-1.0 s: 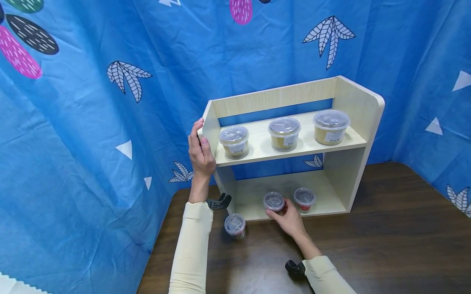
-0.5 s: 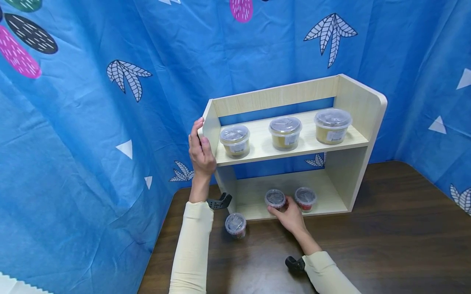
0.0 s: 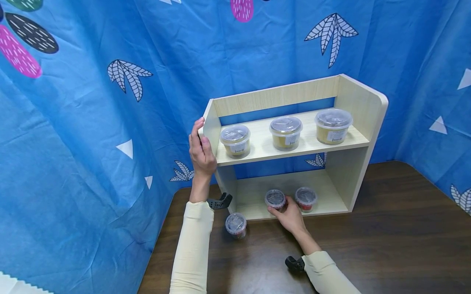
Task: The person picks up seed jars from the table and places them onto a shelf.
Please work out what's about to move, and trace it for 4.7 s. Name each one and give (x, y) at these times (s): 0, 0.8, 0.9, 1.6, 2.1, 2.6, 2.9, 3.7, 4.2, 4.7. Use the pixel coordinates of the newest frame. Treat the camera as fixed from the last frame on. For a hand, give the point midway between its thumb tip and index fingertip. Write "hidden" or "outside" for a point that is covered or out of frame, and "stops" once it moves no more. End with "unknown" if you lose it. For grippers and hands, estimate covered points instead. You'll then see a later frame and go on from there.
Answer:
right hand: (276, 205) (278, 208) (279, 208) (279, 218) (270, 223) (258, 226) (253, 229) (246, 230) (242, 230) (239, 230)

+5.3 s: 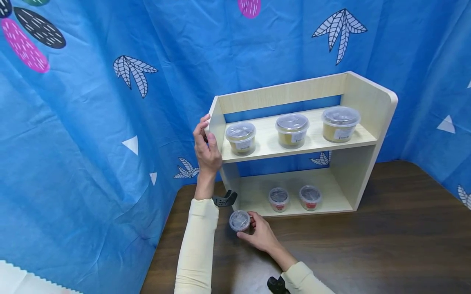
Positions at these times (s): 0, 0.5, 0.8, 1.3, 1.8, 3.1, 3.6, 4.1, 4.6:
small clear seed jar with red label: (241, 223) (240, 222) (240, 222) (241, 222) (247, 221) (252, 205) (251, 202) stops
right hand: (242, 226) (241, 226) (240, 227) (241, 227) (247, 226) (252, 210) stops

